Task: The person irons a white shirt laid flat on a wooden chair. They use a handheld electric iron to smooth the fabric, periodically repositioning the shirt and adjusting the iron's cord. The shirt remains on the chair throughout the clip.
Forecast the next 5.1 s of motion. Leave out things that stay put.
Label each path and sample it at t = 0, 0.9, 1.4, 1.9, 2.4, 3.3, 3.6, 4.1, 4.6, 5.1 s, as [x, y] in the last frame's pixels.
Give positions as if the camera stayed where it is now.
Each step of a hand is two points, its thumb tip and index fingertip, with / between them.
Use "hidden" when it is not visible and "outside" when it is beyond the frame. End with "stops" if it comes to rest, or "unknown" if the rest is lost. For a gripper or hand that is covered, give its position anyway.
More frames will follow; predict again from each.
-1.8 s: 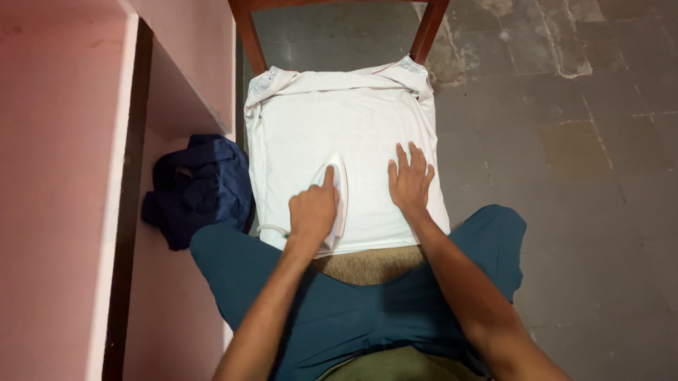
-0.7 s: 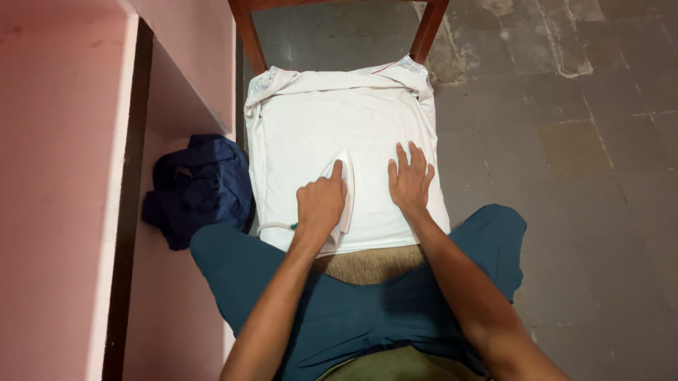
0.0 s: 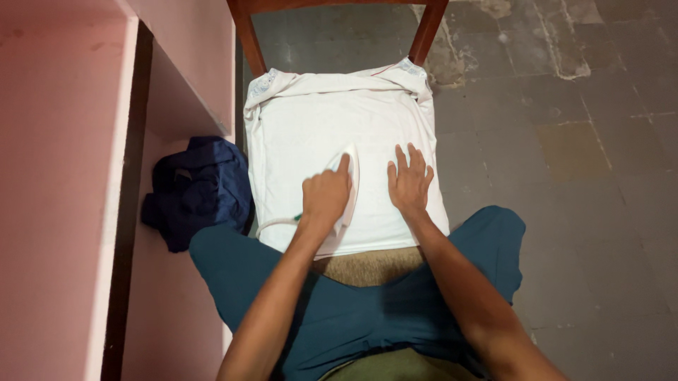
white and blue electric iron: [340, 192] [338, 182] [334, 187] [320, 181] [312, 193] [297, 198] [296, 184] [318, 213] [329, 183] [350, 194]
left hand: [347, 176]/[342, 157] [345, 164]/[340, 147] [341, 171]/[333, 151] [323, 164]/[314, 144] [313, 177]/[305, 157] [292, 181]/[282, 165] [292, 164]/[283, 149] [323, 199]/[312, 179] [337, 165]/[333, 146] [369, 201]/[358, 159]
right hand: [391, 164]/[399, 146] [393, 163]/[399, 146] [394, 163]/[400, 147] [394, 164]/[400, 147] [394, 163]/[401, 147] [394, 164]/[400, 148] [394, 165]/[401, 149] [394, 165]/[400, 148] [395, 166]/[400, 150] [387, 161]/[380, 154]

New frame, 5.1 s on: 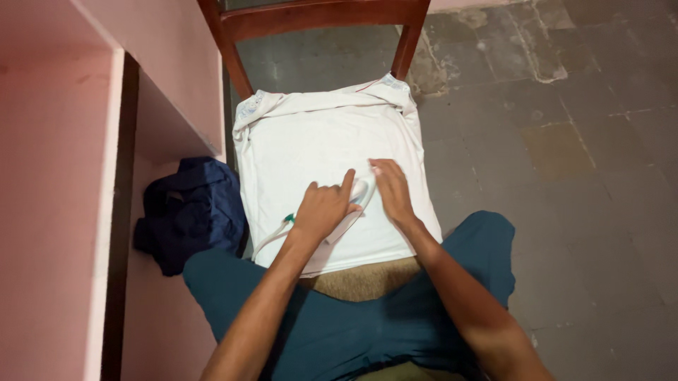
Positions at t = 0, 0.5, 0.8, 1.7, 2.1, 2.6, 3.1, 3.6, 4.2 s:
white and blue electric iron: [343, 205] [356, 203] [358, 204] [381, 206] [386, 187] [398, 218] [389, 182] [396, 205] [358, 226]
left hand: [362, 211]/[349, 171] [290, 173]/[286, 163] [277, 189]/[270, 168] [286, 191]/[269, 163] stops
right hand: [378, 171]/[371, 164] [362, 185]/[362, 188] [350, 187]/[361, 200] [386, 187]/[389, 193] [395, 162]/[397, 171] [403, 205]/[410, 210] [395, 156]/[400, 165] [404, 186]/[406, 193] [352, 220]/[360, 224]

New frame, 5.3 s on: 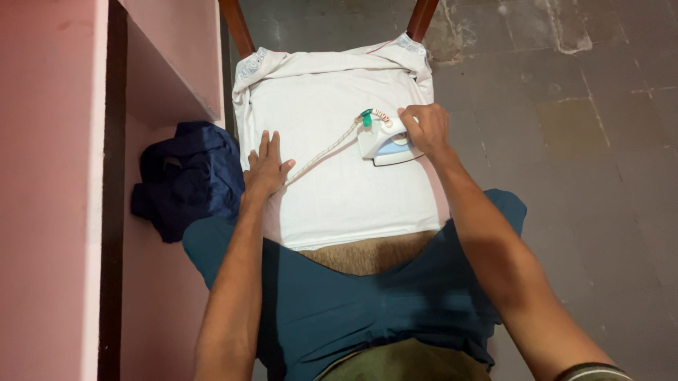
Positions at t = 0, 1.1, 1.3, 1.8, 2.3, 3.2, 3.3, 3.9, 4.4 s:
white and blue electric iron: [394, 140] [351, 202] [350, 201] [386, 185] [359, 150] [345, 172] [340, 178] [343, 185] [343, 183]
left hand: [293, 163]/[275, 133] [293, 162]/[275, 131] [292, 163]/[274, 131] [293, 163]/[274, 133] [287, 160]/[274, 133] [286, 159]/[275, 135] [288, 143]/[283, 137] [353, 165]/[341, 134] [351, 168]/[351, 143]
right hand: [400, 112]/[404, 124] [339, 197]/[355, 201] [334, 196]/[352, 199] [386, 166]/[394, 173] [348, 127]/[362, 133] [336, 154]/[353, 156] [327, 166]/[343, 165] [380, 137]/[374, 136] [396, 150]/[408, 136]

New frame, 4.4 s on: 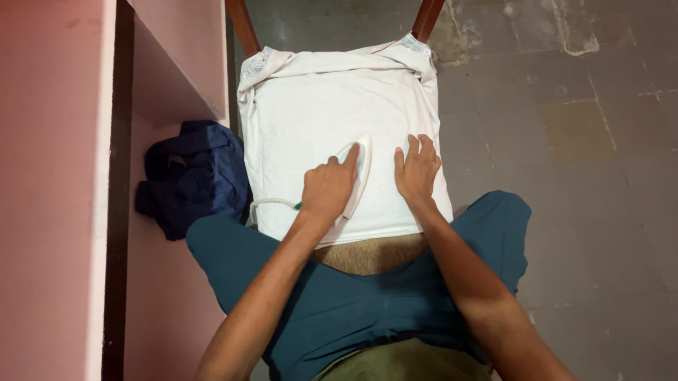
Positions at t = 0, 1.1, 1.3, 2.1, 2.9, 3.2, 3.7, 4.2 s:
white and blue electric iron: [345, 184] [296, 169] [282, 164] [276, 172] [305, 165] [308, 170] [317, 166] [317, 164]
left hand: [353, 168]/[353, 144] [291, 153]/[279, 129] [276, 145]/[264, 125] [266, 157]/[254, 139] [301, 145]/[289, 127] [307, 153]/[294, 132] [318, 147]/[307, 127] [318, 147]/[308, 127]

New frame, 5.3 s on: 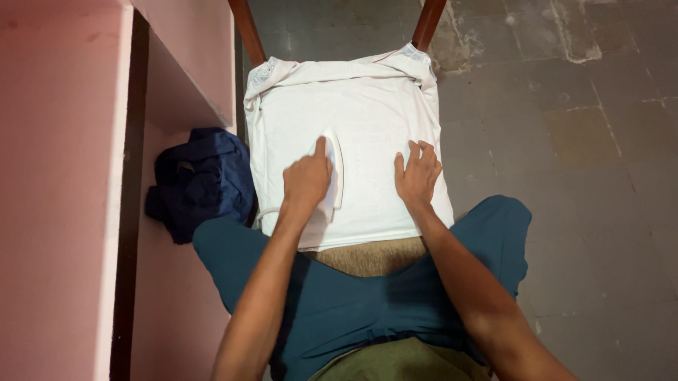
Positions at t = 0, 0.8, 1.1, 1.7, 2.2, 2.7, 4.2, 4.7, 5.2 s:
white and blue electric iron: [325, 176] [332, 170] [335, 191] [338, 155] [344, 187] [344, 162] [344, 188] [342, 168] [343, 177]
left hand: [328, 159]/[320, 139] [337, 153]/[330, 131] [343, 179]/[334, 155] [343, 138]/[336, 121] [352, 174]/[345, 151] [349, 145]/[344, 129] [353, 173]/[343, 154] [349, 152]/[339, 133] [349, 161]/[341, 142]

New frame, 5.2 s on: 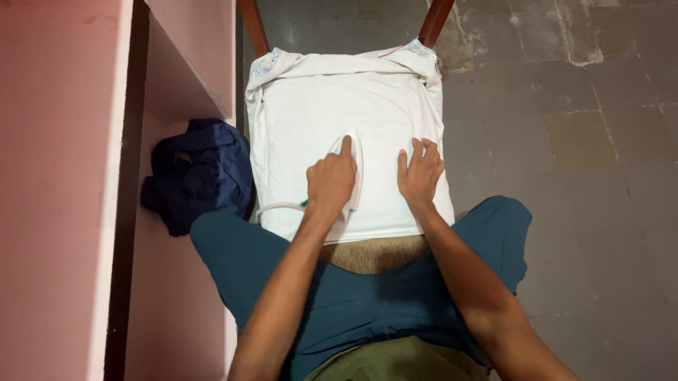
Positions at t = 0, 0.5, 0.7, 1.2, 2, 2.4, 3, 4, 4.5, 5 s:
white and blue electric iron: [344, 175] [345, 174] [351, 185] [352, 163] [352, 189] [356, 192] [385, 190] [396, 190] [397, 180] [394, 181]
left hand: [351, 158]/[343, 139] [353, 158]/[341, 143] [363, 173]/[350, 158] [362, 147]/[353, 135] [331, 144]/[320, 133] [315, 172]/[299, 127] [316, 181]/[299, 128] stops
right hand: [401, 154]/[414, 140] [401, 153]/[414, 140] [401, 153]/[414, 139] [402, 152]/[412, 139] [361, 184]/[362, 168] [335, 204]/[353, 186] [372, 204]/[391, 187] [400, 165]/[405, 172] [403, 160]/[410, 165] [403, 154]/[407, 162]

